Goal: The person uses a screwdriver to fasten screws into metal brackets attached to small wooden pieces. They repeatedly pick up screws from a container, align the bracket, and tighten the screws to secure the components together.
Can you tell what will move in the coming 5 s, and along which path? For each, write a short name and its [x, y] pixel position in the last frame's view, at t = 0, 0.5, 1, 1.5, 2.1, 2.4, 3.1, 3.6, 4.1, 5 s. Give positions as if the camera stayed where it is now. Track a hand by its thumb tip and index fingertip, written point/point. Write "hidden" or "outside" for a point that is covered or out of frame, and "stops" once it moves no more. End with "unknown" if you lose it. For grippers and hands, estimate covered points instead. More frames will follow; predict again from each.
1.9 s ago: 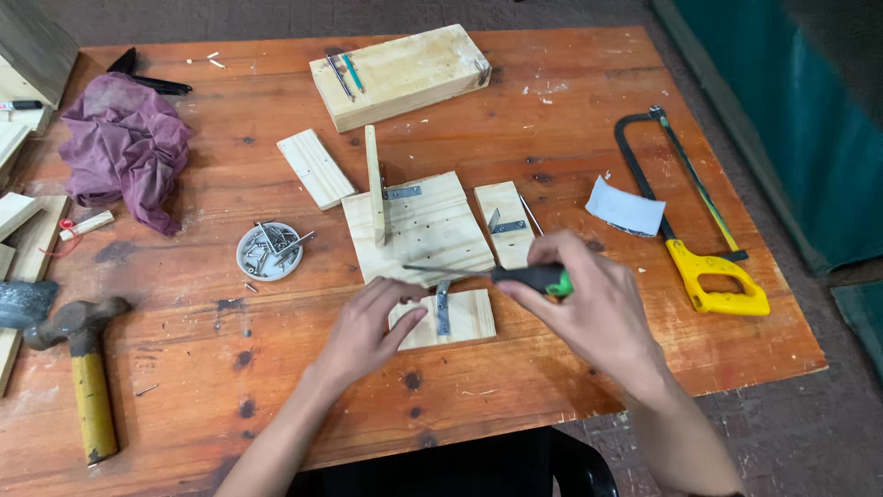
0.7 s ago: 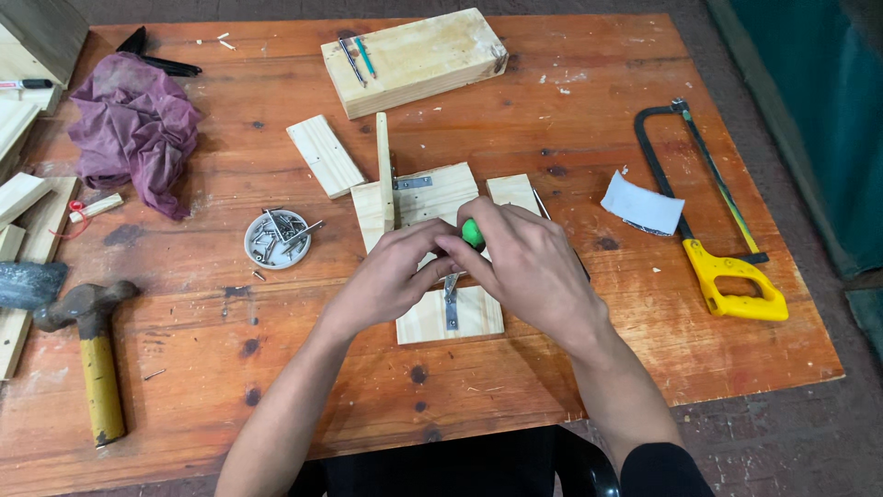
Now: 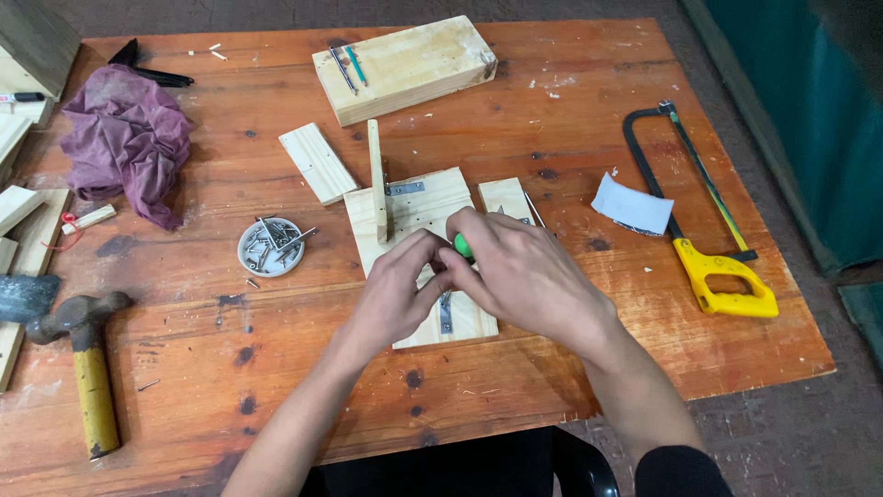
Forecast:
green and black screwdriver: [461, 247] [451, 243] [455, 249] [452, 251] [447, 259] [461, 262] [453, 260] [448, 258] hidden hidden
left hand: [455, 277]/[450, 271] [453, 273]/[438, 270] [450, 276]/[451, 283] [454, 279]/[455, 276] [455, 277]/[435, 262] [457, 280]/[463, 281] [455, 278]/[439, 267] [453, 280]/[449, 268] [450, 278]/[464, 276] [453, 281]/[459, 281]
right hand: [445, 257]/[456, 243] [430, 248]/[463, 248] [437, 251]/[458, 247] [429, 273]/[453, 250] [437, 273]/[437, 256] [461, 278]/[469, 269] [441, 278]/[449, 266] [429, 284]/[450, 244] [452, 278]/[451, 276] [461, 278]/[453, 275]

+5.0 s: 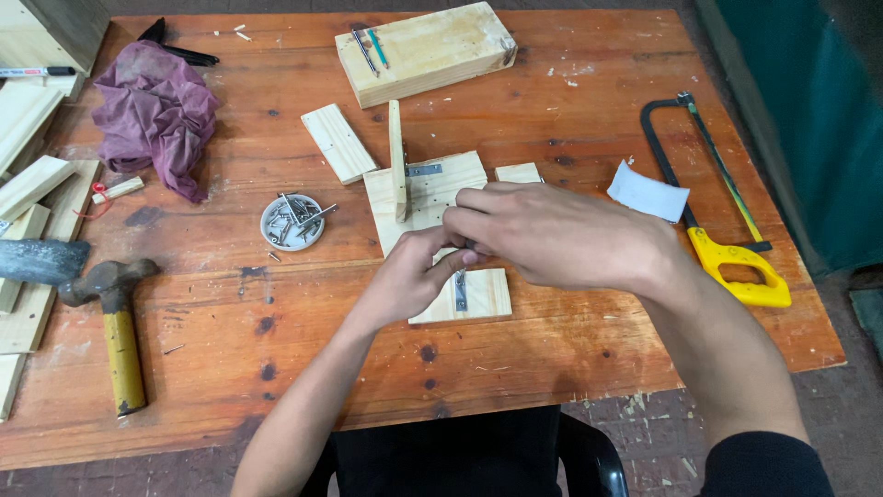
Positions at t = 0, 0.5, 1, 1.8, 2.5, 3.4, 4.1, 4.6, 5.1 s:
green and black screwdriver: hidden hidden [473, 216] hidden hidden [520, 242] [504, 245] [516, 238] [512, 214]
small wooden plank: [465, 295] [465, 295] [465, 295] [465, 295] [465, 295] [465, 295] [465, 295] [461, 298] [455, 261]
wooden base board with upright piece: [424, 202] [424, 202] [424, 202] [424, 202] [424, 202] [424, 202] [424, 202] [424, 202] [433, 180]
small wooden plank with holes: [339, 144] [339, 144] [339, 144] [339, 144] [339, 144] [339, 144] [339, 144] [339, 144] [328, 126]
left hand: [471, 257]/[477, 257] [478, 257]/[449, 241] [480, 249]/[458, 238] [482, 260]/[464, 246] [483, 263]/[465, 233] [459, 284]/[456, 276] [317, 231]/[317, 226] [428, 315]/[426, 271] [435, 295]/[423, 245]
right hand: [482, 249]/[474, 246] [452, 234]/[473, 224] [458, 241]/[478, 217] [461, 246]/[465, 234] [457, 240]/[483, 223] [517, 225]/[530, 226] [500, 229]/[512, 227] [513, 220]/[525, 216] [514, 199]/[521, 195]

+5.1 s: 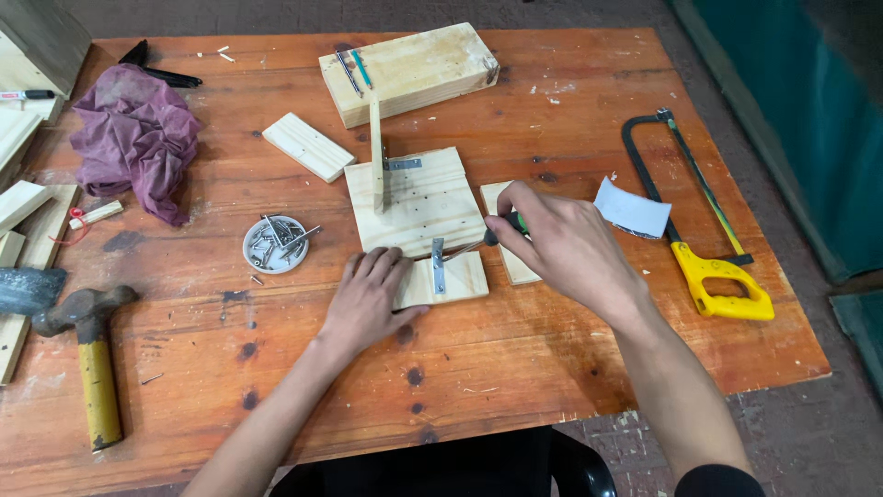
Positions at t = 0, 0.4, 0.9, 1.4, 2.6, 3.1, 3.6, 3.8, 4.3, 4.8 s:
green and black screwdriver: [495, 235] [474, 219] [448, 208] [438, 207] hidden hidden hidden hidden [442, 209] hidden
small wooden plank: [440, 280] [440, 258] [450, 261] stops
wooden base board with upright piece: [414, 203] [409, 185] [399, 184] stops
left hand: [422, 313]/[410, 262] [419, 291]/[406, 239] [454, 245]/[464, 232] [453, 236]/[440, 232] [459, 233]/[441, 226] [452, 235]/[452, 228] [459, 234]/[436, 225] [456, 229]/[434, 214] [456, 234]/[436, 224] [454, 231]/[451, 216]
right hand: [497, 220]/[503, 216] [468, 201]/[482, 193] [438, 200]/[459, 196] [430, 218]/[434, 193] [447, 203]/[463, 195] [450, 222]/[450, 212] [419, 208]/[470, 204] [433, 216]/[444, 208] [431, 242]/[443, 208] [440, 214]/[441, 202]

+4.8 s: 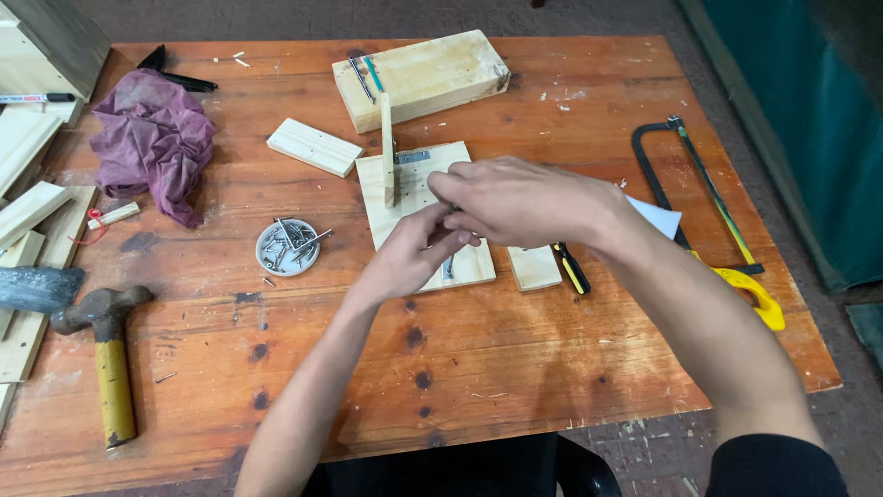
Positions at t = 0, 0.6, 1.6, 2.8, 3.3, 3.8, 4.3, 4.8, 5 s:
green and black screwdriver: hidden hidden hidden [450, 207] [497, 203] [490, 216] [477, 220] [491, 223] [510, 224]
left hand: [466, 237]/[463, 223] [473, 232]/[448, 230] [464, 232]/[453, 223] [471, 238]/[442, 226] [447, 276]/[450, 257] [449, 259]/[441, 264] [303, 256]/[292, 253] [386, 274]/[385, 265] [445, 267]/[446, 256]
right hand: [454, 221]/[455, 209] [439, 201]/[477, 196] [471, 234]/[461, 216] [432, 229]/[459, 197] [502, 209]/[501, 179] [496, 218]/[491, 191] [483, 222]/[484, 199] [499, 221]/[508, 198] [515, 217]/[525, 194]

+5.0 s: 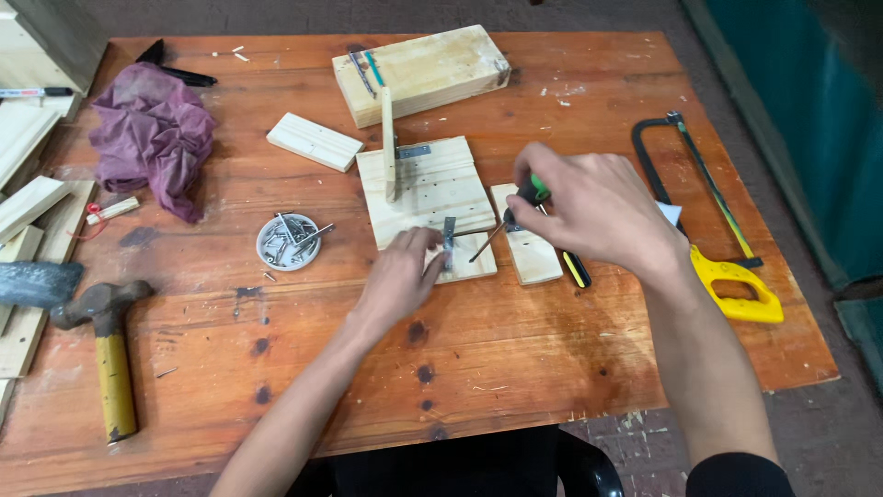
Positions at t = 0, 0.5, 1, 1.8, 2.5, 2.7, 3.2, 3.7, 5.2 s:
green and black screwdriver: [512, 214] [540, 229] [465, 254] stops
metal L-bracket: [448, 243] [437, 248] [377, 239] hidden hidden hidden [351, 241] [359, 230] [342, 237]
metal L-bracket: [305, 239] [305, 239] [305, 239] [307, 239] [318, 223] [336, 237] [350, 241] [357, 230] [342, 237]
round white screw container: [288, 242] [288, 242] [288, 242] [288, 242] [288, 242] [288, 242] [288, 242] [288, 242] [325, 320]
left hand: [446, 260]/[447, 249] [430, 240]/[428, 233] [365, 246]/[370, 239] [347, 257]/[342, 251] [322, 227]/[323, 234] [326, 243]/[333, 244] [345, 249]/[349, 237] [343, 243]/[350, 232] [308, 373]/[324, 347]
right hand: [517, 208]/[526, 185] [554, 239]/[547, 225] [473, 291]/[484, 261] [336, 227]/[333, 218] [332, 265]/[342, 259] [341, 275]/[341, 259] [371, 248]/[374, 229] [367, 238]/[374, 225] [400, 286]/[405, 275]

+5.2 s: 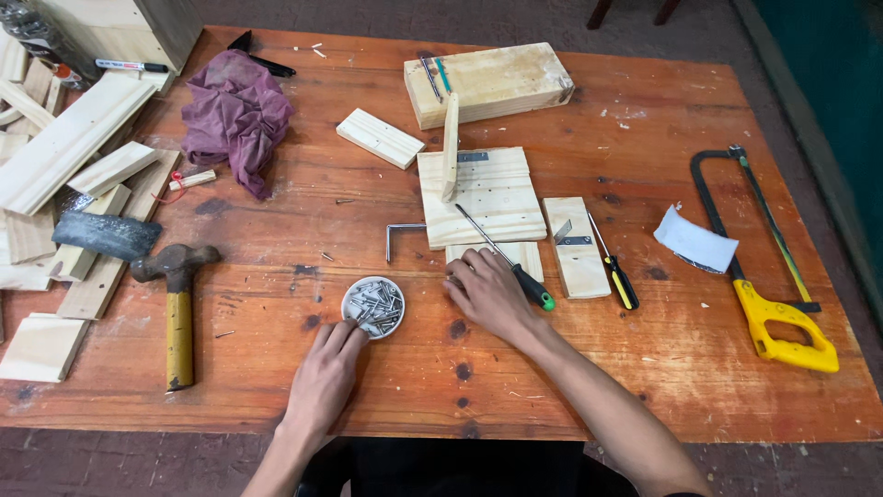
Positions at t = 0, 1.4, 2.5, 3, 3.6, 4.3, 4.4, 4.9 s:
green and black screwdriver: [509, 264] [509, 264] [518, 319] [529, 303] stops
small wooden plank: [502, 260] [502, 260] [502, 260] [493, 262] [585, 235] [624, 209] [622, 208] [625, 218]
left hand: [348, 355]/[367, 333] [352, 278]/[357, 267] [478, 280]/[474, 274] [470, 280]/[472, 267] [501, 241]/[504, 236] [570, 296]/[586, 278] stops
right hand: [445, 284]/[451, 274] [455, 300]/[462, 286] [509, 340]/[513, 325] [500, 288]/[505, 243] [569, 278]/[603, 237] [603, 227]/[642, 215] [602, 223]/[641, 212] [607, 294]/[622, 294]

